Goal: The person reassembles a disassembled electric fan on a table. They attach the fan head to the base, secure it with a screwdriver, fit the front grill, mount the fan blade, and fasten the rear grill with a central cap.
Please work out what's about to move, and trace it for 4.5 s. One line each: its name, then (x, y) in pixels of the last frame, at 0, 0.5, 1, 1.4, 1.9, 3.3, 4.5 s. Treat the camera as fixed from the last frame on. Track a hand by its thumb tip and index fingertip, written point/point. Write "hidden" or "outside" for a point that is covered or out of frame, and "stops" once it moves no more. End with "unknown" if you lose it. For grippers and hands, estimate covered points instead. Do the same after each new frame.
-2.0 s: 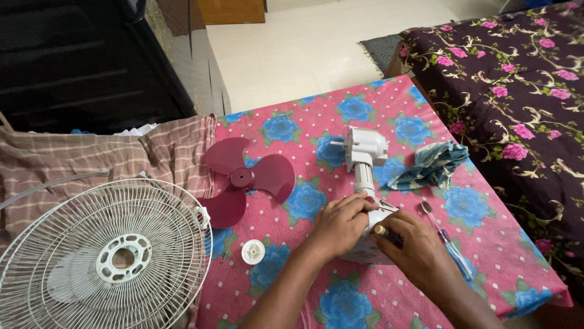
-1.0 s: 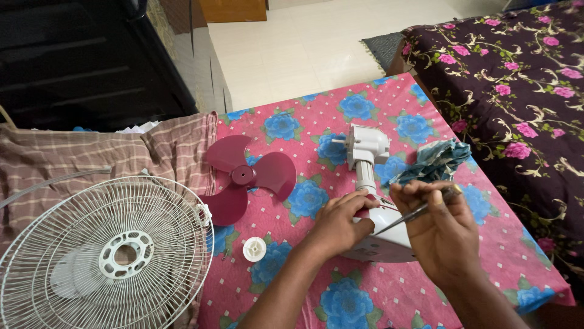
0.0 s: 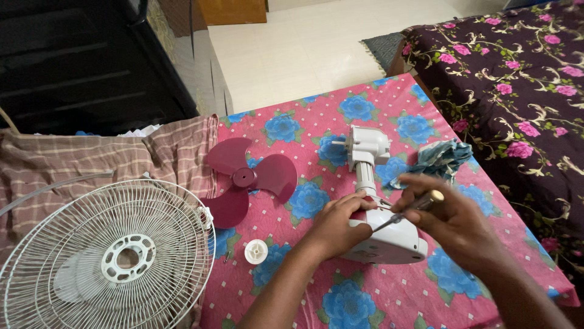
white and maroon fan body: (368, 195) (368, 193) (367, 192) (368, 192) (363, 192) (365, 191) (382, 196)
screwdriver: (407, 213) (408, 216) (410, 215) (409, 216) (399, 218) (402, 210) (422, 214)
left hand: (365, 229)/(371, 205) (367, 232)/(380, 218) (367, 231)/(379, 225) (365, 234)/(376, 227) (370, 237)/(375, 226) (373, 239)/(374, 227) (391, 242)/(393, 228)
right hand: (408, 215)/(401, 184) (397, 218)/(407, 202) (415, 218)/(416, 211) (406, 223)/(399, 200) (412, 219)/(415, 212) (399, 219)/(396, 198) (424, 222)/(414, 201)

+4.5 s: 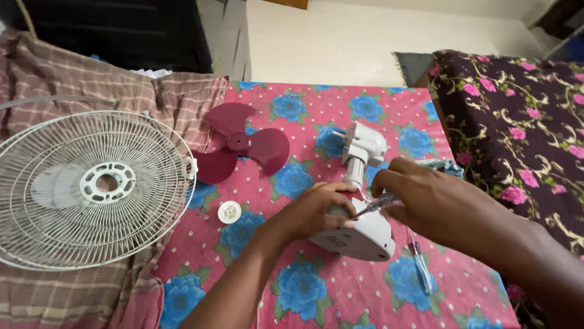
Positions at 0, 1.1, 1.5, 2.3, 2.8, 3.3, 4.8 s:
white and maroon fan body: (354, 186) (350, 182) (337, 177) (317, 167) (308, 160) (312, 162) (356, 171)
screwdriver: (379, 203) (372, 206) (428, 172) (394, 229) (397, 233) (393, 234) (414, 218)
left hand: (349, 229)/(355, 217) (345, 224)/(352, 210) (313, 209)/(329, 181) (274, 200)/(281, 171) (251, 192)/(261, 165) (258, 194)/(265, 166) (376, 216)/(379, 188)
right hand: (378, 209)/(376, 191) (367, 194)/(394, 214) (450, 174)/(439, 170) (381, 234)/(374, 234) (382, 237)/(377, 234) (380, 239)/(376, 236) (397, 230)/(404, 197)

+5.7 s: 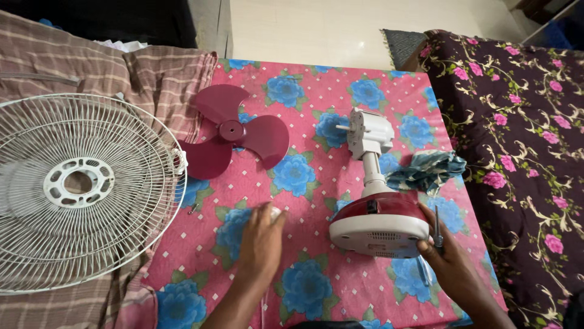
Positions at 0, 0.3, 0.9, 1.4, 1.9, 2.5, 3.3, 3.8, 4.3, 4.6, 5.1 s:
white and maroon fan body: (375, 186) (377, 184) (384, 189) (388, 193) (378, 195) (352, 185) (289, 183) (345, 185) (352, 187) (360, 204) (358, 203)
screwdriver: (438, 232) (439, 232) (444, 232) (465, 222) (442, 229) (460, 207) (358, 271) (436, 228) (448, 242) (456, 243) (471, 237)
round white cap: (275, 213) (266, 211) (251, 209) (240, 207) stops
left hand: (277, 224)/(283, 209) (266, 208)/(271, 193) (252, 203)/(244, 179) (375, 168)/(365, 179) (395, 188)/(382, 180) (366, 167)/(355, 167) (299, 166)/(284, 156) (363, 172)/(348, 166) (353, 172)/(356, 175) (363, 186)/(367, 190) (363, 196)/(358, 189)
right hand: (418, 241)/(422, 208) (420, 240)/(424, 208) (424, 243)/(427, 208) (452, 226)/(434, 214) (437, 233)/(418, 233) (443, 218)/(429, 217) (369, 276)/(353, 248) (423, 230)/(419, 239) (437, 245)/(417, 242) (446, 246)/(425, 240) (456, 242)/(457, 229)

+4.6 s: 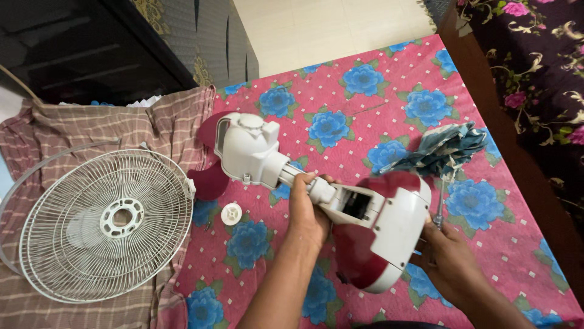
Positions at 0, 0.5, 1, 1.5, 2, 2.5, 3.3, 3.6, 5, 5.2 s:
white and maroon fan body: (318, 192) (300, 194) (281, 200) (286, 202) (299, 206) (315, 204) (311, 204) (287, 201) (294, 196) (296, 195)
screwdriver: (439, 213) (475, 200) (502, 80) (476, 107) (437, 220) (437, 215) (433, 218) (440, 219) (383, 241) (375, 237)
blue checked rag: (443, 150) (443, 150) (458, 113) (370, 112) stops
toothbrush: (438, 238) (438, 238) (438, 238) (438, 238) (439, 242) (437, 234) (439, 209) (444, 206) (446, 221) (446, 221)
left hand: (311, 174)/(320, 177) (303, 187)/(300, 180) (291, 198)/(286, 190) (303, 204)/(298, 191) (324, 215)/(323, 203) (335, 212)/(333, 194) (326, 220)/(322, 201) (309, 200)/(306, 194) (307, 189)/(313, 192) (308, 189)/(314, 193)
right hand: (424, 218)/(405, 215) (455, 210)/(460, 193) (479, 115)/(479, 107) (464, 125)/(455, 119) (425, 226)/(438, 227) (424, 222)/(431, 221) (426, 226)/(432, 223) (434, 227)/(441, 226) (375, 253)/(386, 250) (369, 251)/(379, 246)

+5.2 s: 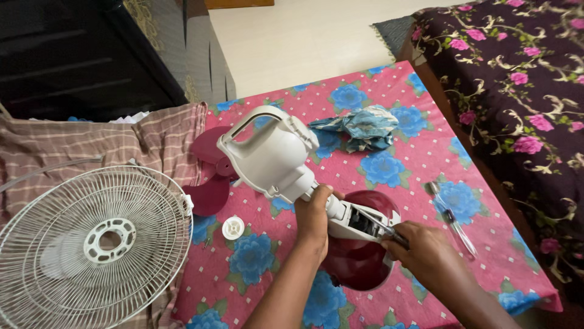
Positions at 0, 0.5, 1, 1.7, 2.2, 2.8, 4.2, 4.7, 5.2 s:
white and maroon fan body: (315, 195) (312, 192) (314, 189) (314, 188) (316, 187) (307, 188) stops
screwdriver: (389, 230) (399, 229) (404, 228) (400, 228) (402, 224) (428, 267) (425, 254) stops
left hand: (327, 188)/(332, 192) (327, 186)/(333, 192) (328, 185)/(334, 190) (327, 183)/(333, 188) (329, 184)/(334, 188) (316, 182)/(319, 183) stops
right hand: (385, 243)/(392, 239) (387, 241)/(388, 244) (388, 244)/(386, 244) (391, 244)/(393, 244) (386, 241)/(393, 246) (422, 274)/(420, 261) (422, 258)/(424, 250) (422, 259)/(432, 249) (419, 257)/(427, 250)

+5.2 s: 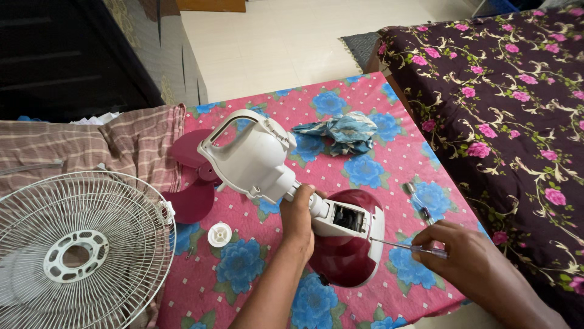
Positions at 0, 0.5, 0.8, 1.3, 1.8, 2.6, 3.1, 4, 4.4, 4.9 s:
white and maroon fan body: (298, 195) (302, 195) (308, 196) (309, 193) (338, 205) (336, 207) stops
screwdriver: (415, 249) (416, 251) (416, 258) (412, 263) (386, 278) (379, 280) (373, 282) (384, 283) (377, 277) (376, 279)
left hand: (309, 187)/(311, 188) (314, 189)/(317, 192) (323, 192)/(326, 196) (328, 193)/(327, 194) (358, 212)/(348, 194) (357, 214)/(350, 197) (358, 214)/(353, 199) (358, 216)/(354, 205) (358, 217)/(353, 204) (355, 216)/(351, 201)
right hand: (413, 255)/(417, 248) (414, 255)/(417, 245) (411, 261)/(416, 250) (410, 268)/(415, 261) (389, 287)/(390, 282) (382, 283)/(383, 287) (378, 285)/(374, 294) (378, 284)/(383, 284) (380, 273)/(383, 281) (375, 278)/(378, 286)

